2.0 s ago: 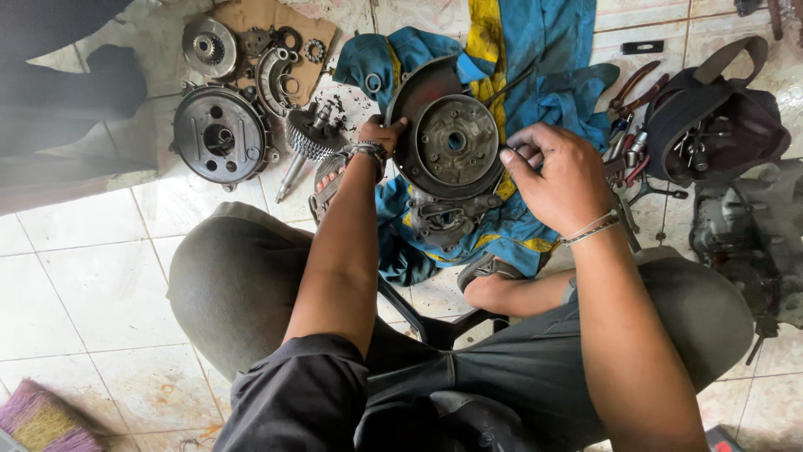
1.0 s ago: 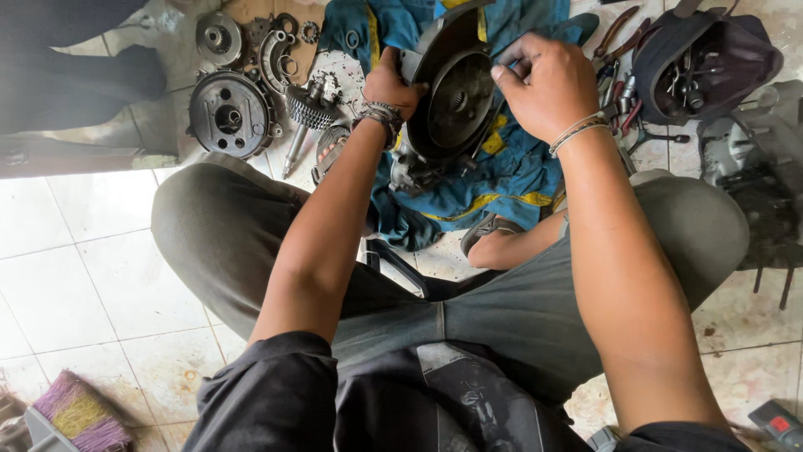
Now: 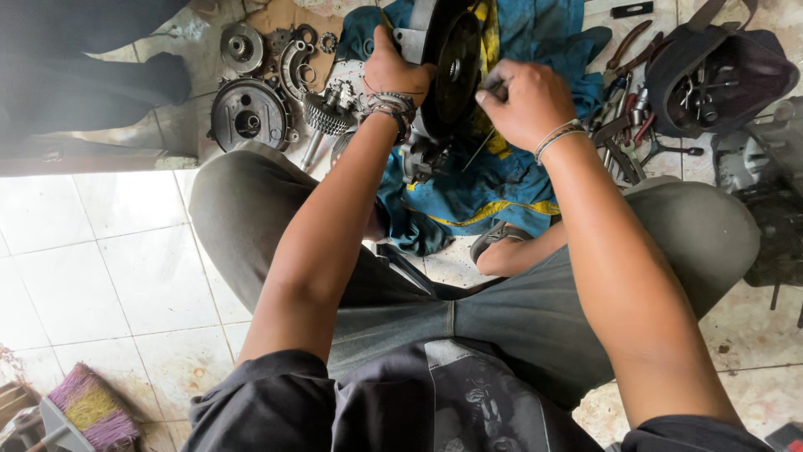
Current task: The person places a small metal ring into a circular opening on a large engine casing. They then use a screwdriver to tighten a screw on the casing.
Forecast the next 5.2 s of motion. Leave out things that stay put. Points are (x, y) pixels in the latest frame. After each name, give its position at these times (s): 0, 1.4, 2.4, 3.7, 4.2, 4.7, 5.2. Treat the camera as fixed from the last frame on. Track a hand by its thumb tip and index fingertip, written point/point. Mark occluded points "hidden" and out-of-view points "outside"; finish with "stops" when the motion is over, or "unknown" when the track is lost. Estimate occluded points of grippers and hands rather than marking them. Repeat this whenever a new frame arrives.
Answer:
large metal engine casing: (437, 82) (485, 107) (575, 76) (456, 110) (449, 106) (456, 103) (459, 108)
blue and yellow cloth: (502, 144) (502, 144) (448, 103) (514, 109) stops
left hand: (439, 67)/(395, 42) (450, 96)/(441, 107) (468, 150)/(460, 156) (405, 132)/(404, 126) (405, 146)/(400, 128) (411, 124)/(409, 140) (414, 126)/(409, 140)
right hand: (482, 102)/(489, 104) (492, 84)/(521, 70) (606, 90)/(635, 69) (472, 53)/(479, 35) (458, 43)/(473, 16) (476, 38)/(487, 39) (591, 33)/outside

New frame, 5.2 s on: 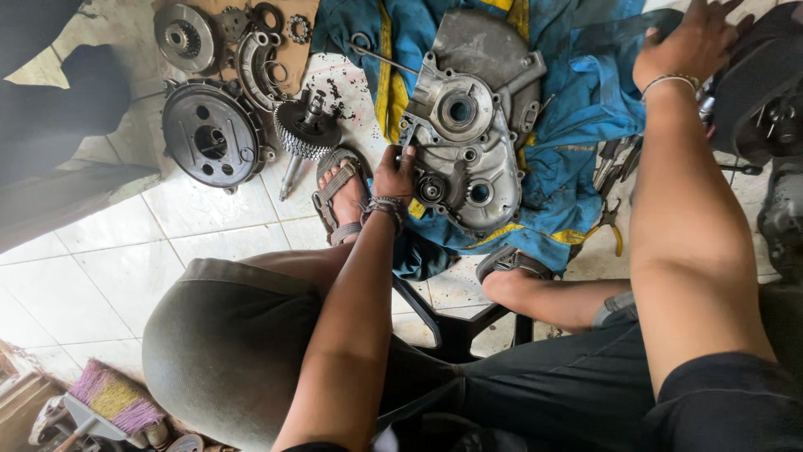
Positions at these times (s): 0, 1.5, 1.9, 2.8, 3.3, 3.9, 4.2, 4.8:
large metal engine casing: (470, 123) (463, 117) (471, 125) (477, 124) (476, 126) (474, 129) (477, 134) (473, 162)
blue and yellow cloth: (552, 132) (552, 132) (552, 132) (552, 132) (552, 132) (552, 132) (552, 132) (553, 201)
left hand: (415, 150)/(408, 159) (413, 148)/(410, 156) (419, 146)/(413, 156) (422, 145)/(417, 154) (422, 145)/(416, 155) (422, 145)/(416, 155) (423, 144)/(415, 154) (357, 108)/(368, 112)
right hand: (657, 25)/outside (468, 223)/(468, 232) (467, 224)/(467, 223) (476, 236)/(473, 217) (475, 238)/(466, 223) (491, 233)/(481, 204) (484, 234)/(470, 213) (630, 173)/(634, 153)

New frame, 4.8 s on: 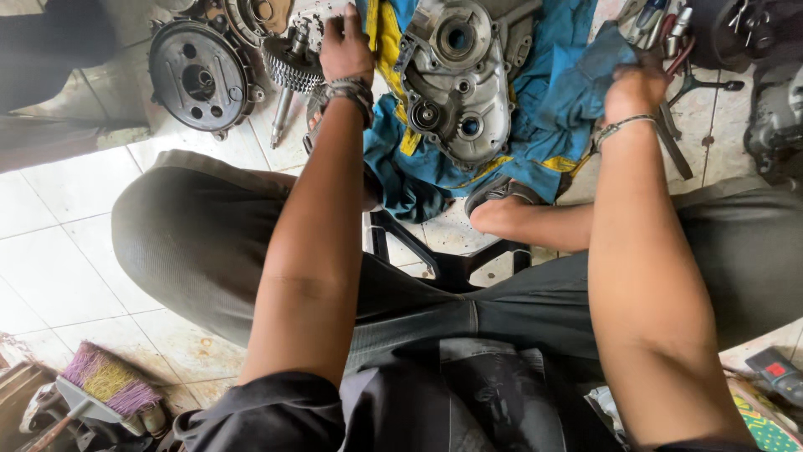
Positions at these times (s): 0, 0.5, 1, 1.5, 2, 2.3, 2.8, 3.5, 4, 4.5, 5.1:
large metal engine casing: (464, 65) (459, 72) (462, 63) (461, 61) (459, 61) (461, 62) (462, 52) (471, 45) (469, 41) (452, 36) (425, 31)
blue and yellow cloth: (546, 107) (540, 103) (542, 95) (541, 96) (539, 92) (538, 96) (539, 93) (540, 77) (541, 75) (539, 54) (512, 79)
left hand: outside/(357, 21) (432, 103)/(399, 109) (434, 115)/(409, 135) (432, 117)/(406, 140) (433, 117)/(408, 142) (433, 117)/(409, 146) (422, 59)/(382, 75) outside outside outside (352, 41)/(345, 44)
right hand: (620, 74)/(623, 53) (535, 131)/(531, 135) (539, 124)/(535, 137) (566, 106)/(544, 127) (509, 132)/(511, 131) (508, 159)/(513, 156) (524, 145)/(509, 152) (503, 164)/(497, 170) (487, 177)/(483, 181) (547, 97)/(536, 105) (551, 5)/(538, 29)

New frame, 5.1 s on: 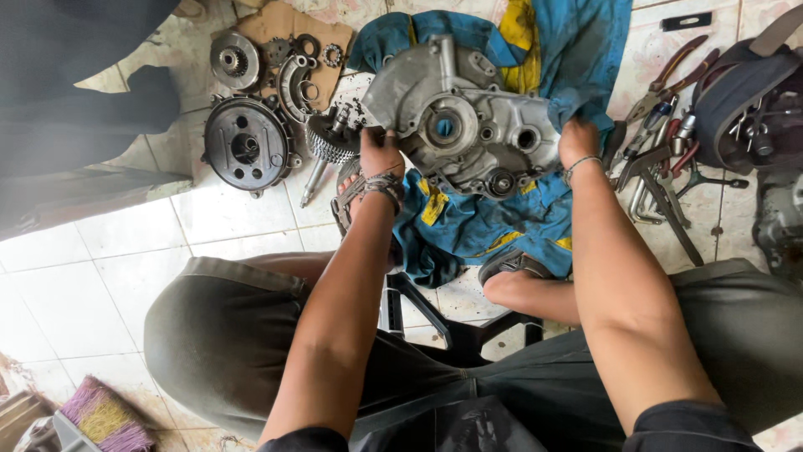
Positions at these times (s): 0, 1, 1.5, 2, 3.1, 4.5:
blue and yellow cloth: (533, 163) (543, 174) stops
left hand: (393, 129)/(387, 131) (384, 133)/(378, 133) (384, 134)/(379, 135) (385, 134)/(380, 136) (450, 159)/(418, 122) (466, 167)/(432, 129)
right hand: (572, 109)/(560, 125) (572, 161)/(567, 165) (569, 162)/(560, 168) (568, 131)/(564, 142) (573, 149)/(558, 163) (545, 167)/(551, 157)

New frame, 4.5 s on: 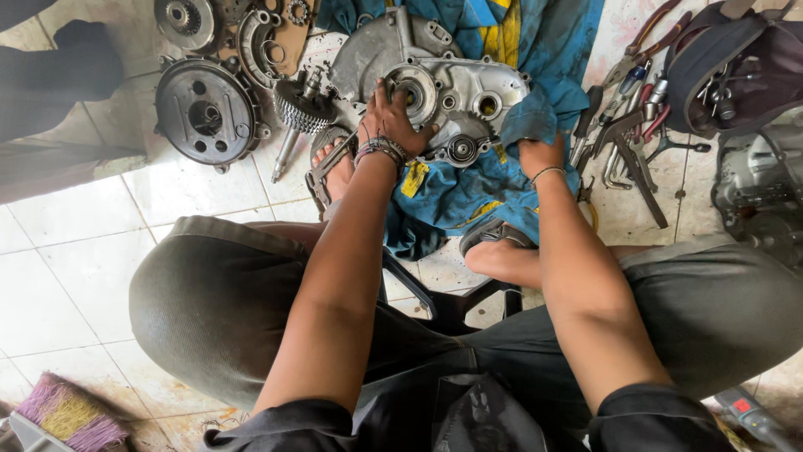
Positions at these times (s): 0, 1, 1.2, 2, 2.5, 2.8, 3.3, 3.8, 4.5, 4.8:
right hand: (519, 129)/(525, 119) (511, 131)/(535, 99) (535, 136)/(545, 123) (526, 128)/(540, 96) (529, 89)/(543, 87) (520, 78)/(535, 74) (520, 76)/(519, 91) (507, 77)/(518, 94) (508, 79)/(514, 83) (525, 92)/(526, 98)

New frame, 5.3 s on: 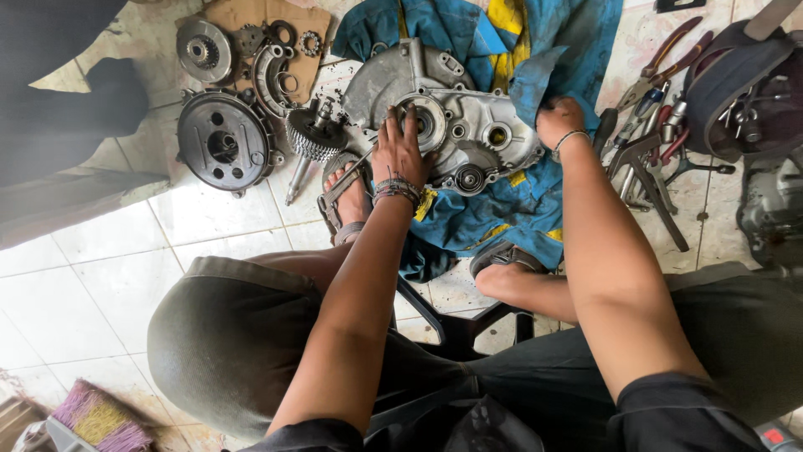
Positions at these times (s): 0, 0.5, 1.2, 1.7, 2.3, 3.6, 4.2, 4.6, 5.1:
blue and yellow cloth: (529, 173) (531, 173) (530, 167) (532, 167) (535, 169) (535, 81) stops
left hand: (437, 161)/(411, 113) (436, 160)/(413, 121) (437, 159)/(414, 117) (435, 158)/(417, 120) (435, 157)/(413, 116) (437, 158)/(416, 117) (435, 158)/(416, 120) (430, 155)/(419, 126) (417, 151)/(419, 127)
right hand: (535, 113)/(536, 120) (545, 137)/(558, 131) (518, 104)/(530, 114) (519, 102)/(532, 114) (514, 88)/(521, 104) (476, 78)/(488, 70) (442, 95)/(465, 65) (424, 93)/(467, 65) (438, 87)/(464, 67)

